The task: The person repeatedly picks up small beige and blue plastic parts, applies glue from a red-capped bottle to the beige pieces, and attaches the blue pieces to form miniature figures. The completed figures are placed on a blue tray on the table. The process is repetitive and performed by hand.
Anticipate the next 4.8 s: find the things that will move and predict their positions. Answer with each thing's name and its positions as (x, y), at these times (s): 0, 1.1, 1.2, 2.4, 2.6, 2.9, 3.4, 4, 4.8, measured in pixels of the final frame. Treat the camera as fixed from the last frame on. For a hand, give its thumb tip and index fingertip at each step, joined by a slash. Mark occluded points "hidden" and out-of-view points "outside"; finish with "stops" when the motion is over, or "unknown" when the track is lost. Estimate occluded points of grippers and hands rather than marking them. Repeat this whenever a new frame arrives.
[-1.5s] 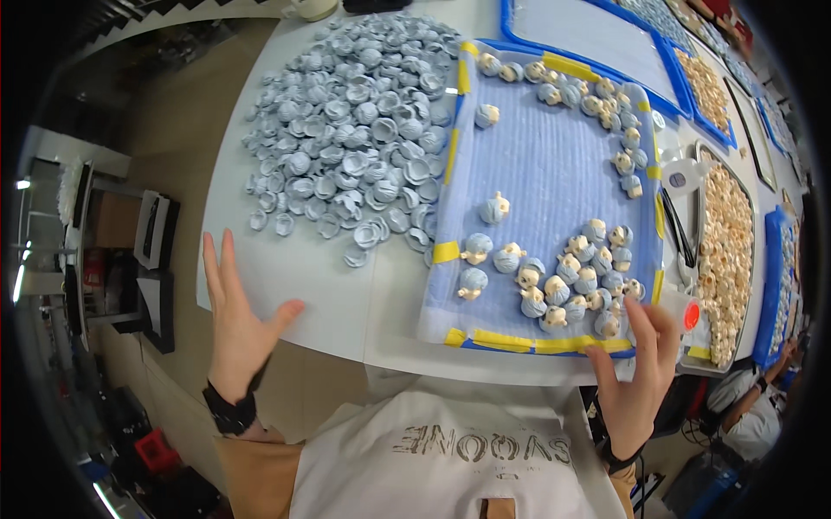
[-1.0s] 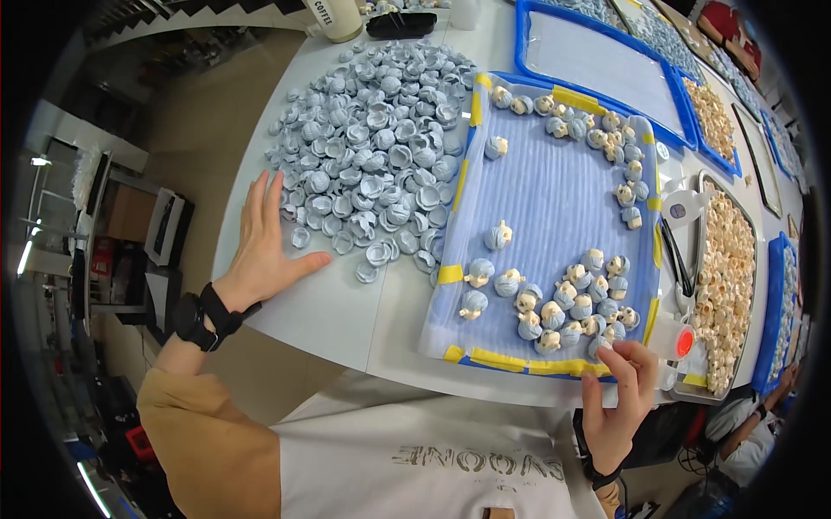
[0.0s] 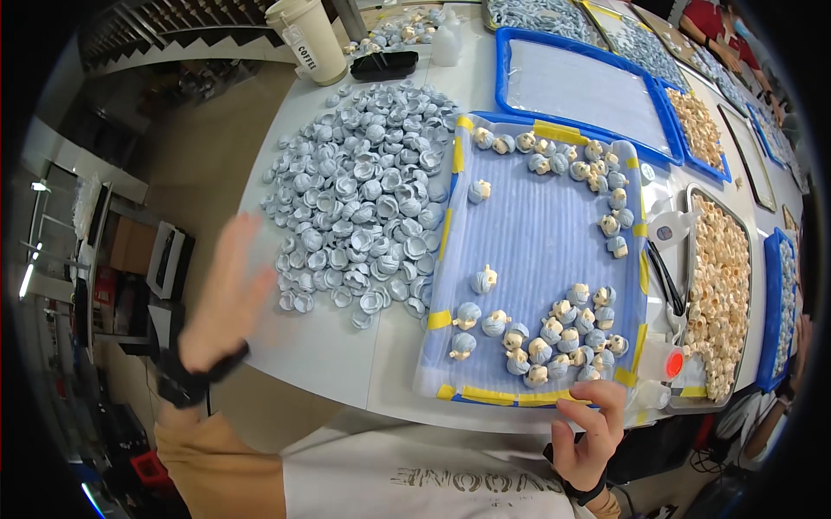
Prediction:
left hand: (270, 274)/(253, 220) (311, 174)/(301, 150) (319, 152)/(315, 131) (388, 108)/(379, 95) (378, 125)/(366, 105) unknown
right hand: (553, 424)/(562, 405) (557, 432)/(555, 396) (557, 432)/(555, 396) (530, 453)/(534, 428) (532, 443)/(538, 428) (555, 465)/(552, 454) (518, 470)/(519, 457) (502, 469)/(502, 457) (420, 433)/(413, 380)

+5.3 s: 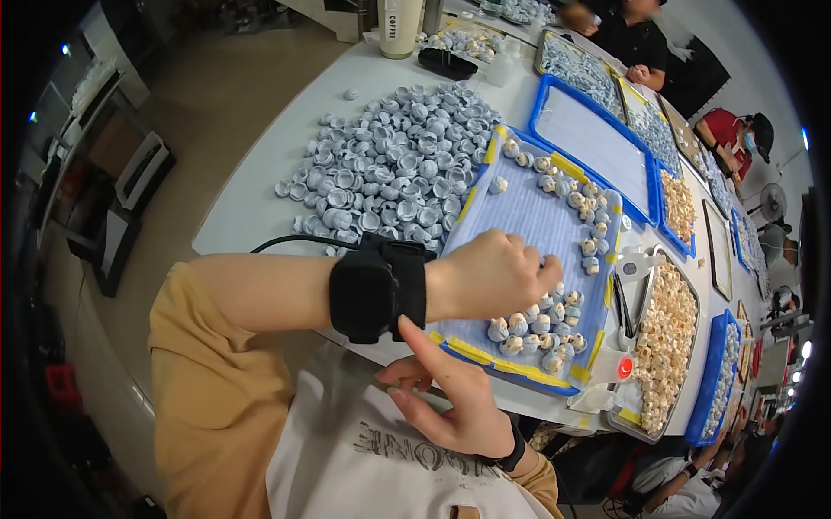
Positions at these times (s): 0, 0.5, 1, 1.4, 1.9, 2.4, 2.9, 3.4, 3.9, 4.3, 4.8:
handful of blue plastic hair shells: hidden hidden hidden (425, 316) (484, 371) (499, 379) (479, 372) (472, 366) (478, 366) (458, 395) (471, 375)
beige doll head: hidden hidden hidden hidden hidden hidden hidden (619, 380) (573, 440) (490, 423) (481, 405)
blue plastic hair shell: hidden hidden hidden hidden hidden hidden hidden (445, 381) (475, 392) (476, 421) (468, 406)
left hand: (517, 275)/(537, 258) (395, 180)/(401, 162) (388, 177)/(402, 148) (433, 276)/(462, 290) (499, 343)/(504, 373) (508, 381)/(514, 387) (487, 383)/(487, 386) (475, 370)/(483, 367) (492, 397)/(506, 365) (485, 427)/(512, 391) (496, 397)/(495, 354)
right hand: (402, 395)/(407, 314) (402, 402)/(402, 339) (406, 398)/(411, 340) (451, 357)/(466, 333) (645, 382)/(650, 377) (617, 420)/(627, 410) (593, 419)/(611, 398) (629, 384)/(634, 368) (581, 420)/(607, 403) (509, 428)/(529, 388) (477, 410)/(511, 369)

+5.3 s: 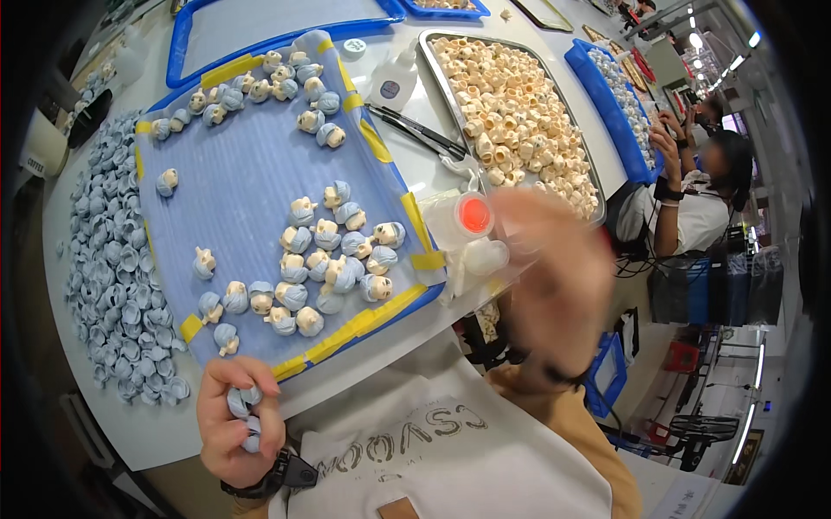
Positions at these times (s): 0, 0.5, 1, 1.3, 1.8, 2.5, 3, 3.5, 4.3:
handful of blue plastic hair shells: (245, 415) (285, 398) (305, 412) (320, 416) (290, 401) (288, 395) (287, 392) (237, 415) hidden
beige doll head: hidden (556, 187) (501, 218) (482, 217) (505, 248) (310, 390) (312, 388) (309, 326) (302, 287)
blue plastic hair shell: hidden hidden hidden hidden hidden (308, 378) (308, 374) (308, 342) (310, 291)
left hand: (241, 423)/(244, 375) (275, 398)/(323, 382) (285, 396)/(341, 398) (300, 413)/(350, 390) (242, 374)/(317, 372) (276, 401)/(318, 336) (289, 392)/(320, 342) (195, 387)/(235, 337) unknown
right hand: (492, 255)/(484, 214) (563, 198)/(561, 182) (504, 226)/(509, 203) (487, 227)/(488, 202) (489, 274)/(513, 242) (322, 426)/(322, 368) (316, 416)/(303, 348) (309, 354)/(312, 315) (342, 336)/(335, 276)

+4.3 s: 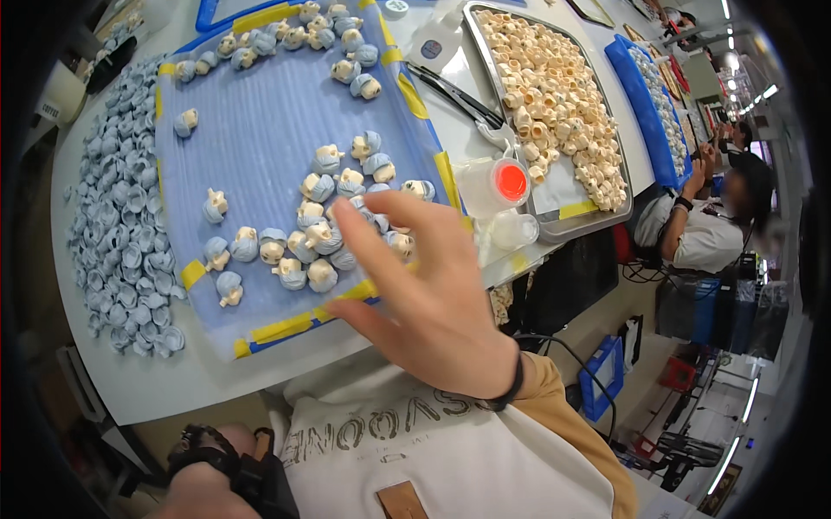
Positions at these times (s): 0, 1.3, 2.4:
beige doll head: hidden (344, 369) (297, 245)
right hand: (357, 295)/(359, 226) (373, 372)/(359, 352) (539, 204)/(526, 168)

